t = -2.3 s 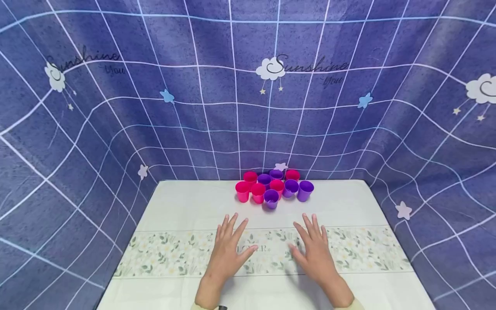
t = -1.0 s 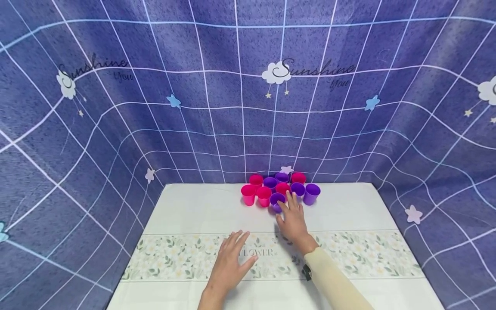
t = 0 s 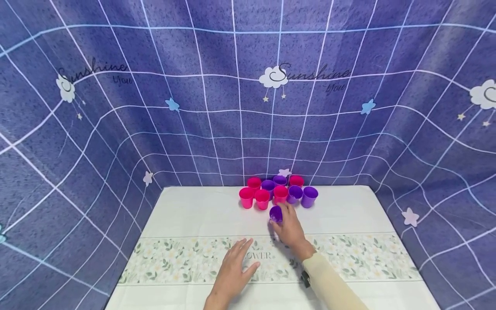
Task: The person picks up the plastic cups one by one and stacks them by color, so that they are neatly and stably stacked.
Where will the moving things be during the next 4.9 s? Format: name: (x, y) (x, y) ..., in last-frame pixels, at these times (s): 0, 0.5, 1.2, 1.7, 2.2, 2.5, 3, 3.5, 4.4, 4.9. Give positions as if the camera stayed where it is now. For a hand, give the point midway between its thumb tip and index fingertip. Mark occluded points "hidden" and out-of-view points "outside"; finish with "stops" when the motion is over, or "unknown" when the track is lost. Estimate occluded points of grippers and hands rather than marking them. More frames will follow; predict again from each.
purple plastic cup: (276, 215) (273, 232) (260, 258) (255, 262) stops
purple plastic cup: (295, 194) (295, 194) (295, 194) (295, 194) (295, 194) (295, 194) (295, 194) (292, 194) (296, 201) (287, 216)
left hand: (251, 250) (251, 251) (253, 256) (252, 262) stops
right hand: (269, 212) (265, 230) (248, 258) (250, 252) (276, 219) (285, 209) (288, 197) (286, 195) (289, 199) (277, 216)

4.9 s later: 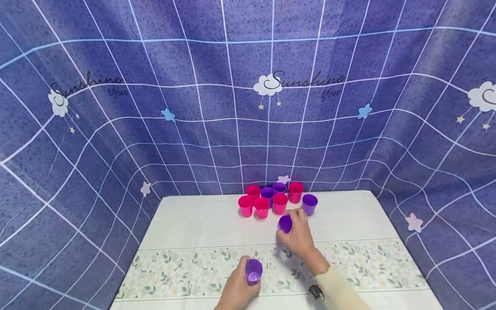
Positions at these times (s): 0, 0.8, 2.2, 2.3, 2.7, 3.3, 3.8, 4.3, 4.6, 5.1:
purple plastic cup: (285, 225) (259, 255) (251, 267) stops
right hand: (277, 224) (257, 250) (241, 269) (241, 269) (243, 256) (263, 234) (277, 220) (292, 206) (293, 203) (299, 200)

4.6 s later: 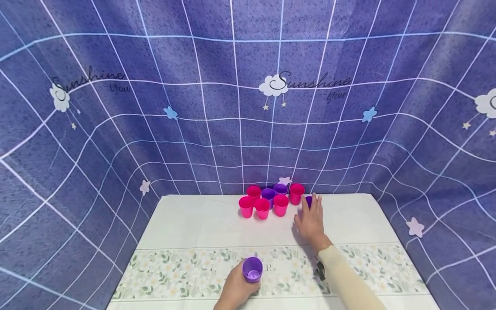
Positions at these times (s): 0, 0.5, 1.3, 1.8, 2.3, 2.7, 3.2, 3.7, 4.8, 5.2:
purple plastic cup: (308, 202) (308, 204) (305, 217) (293, 231) (275, 245) (266, 252) (256, 265) stops
right hand: (295, 205) (300, 202) (300, 212) (288, 224) (271, 239) (262, 245) (248, 259) (241, 264) (253, 237) (261, 220)

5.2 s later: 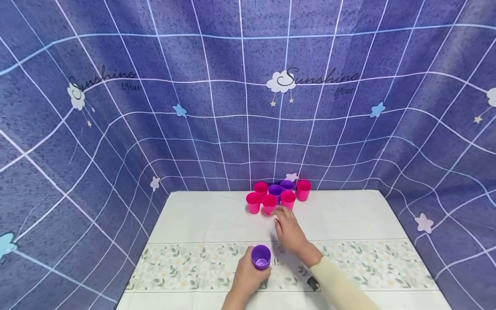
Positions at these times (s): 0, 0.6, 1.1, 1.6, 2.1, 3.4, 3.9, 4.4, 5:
purple plastic cup: (275, 191) (275, 191) (275, 191) (275, 191) (273, 191) (278, 187) (280, 188) (275, 200) (269, 220)
right hand: (268, 216) (272, 202) (271, 197) (268, 196) (268, 195) (273, 184) (272, 187) (265, 200) (261, 216)

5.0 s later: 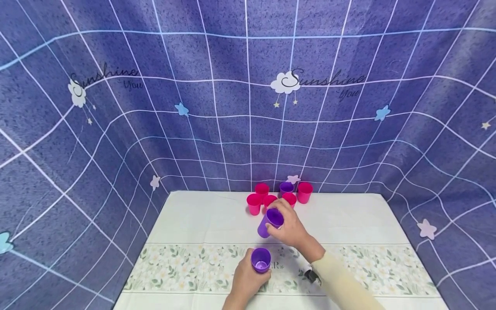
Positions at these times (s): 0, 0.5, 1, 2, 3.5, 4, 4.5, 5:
purple plastic cup: (270, 222) (267, 238) (263, 253) (261, 257) stops
right hand: (262, 218) (260, 229) (250, 248) (248, 259) (266, 219) (274, 200) (275, 191) (275, 187)

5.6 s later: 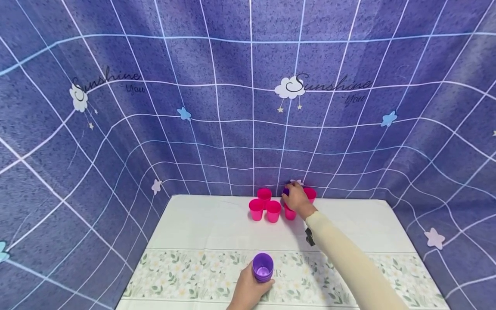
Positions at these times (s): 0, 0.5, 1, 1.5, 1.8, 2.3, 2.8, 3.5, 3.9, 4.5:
purple plastic cup: (286, 192) (288, 190) (288, 188) (290, 200) (284, 218) (274, 250) (274, 257) (267, 263) (264, 262) (243, 256)
left hand: (264, 270) (264, 270) (265, 271) (265, 271) (265, 270) (266, 270) (266, 268) (265, 266) (264, 271) (244, 265)
right hand: (279, 191) (282, 188) (283, 186) (288, 197) (287, 214) (277, 241) (265, 255) (255, 260) (264, 252) (282, 223)

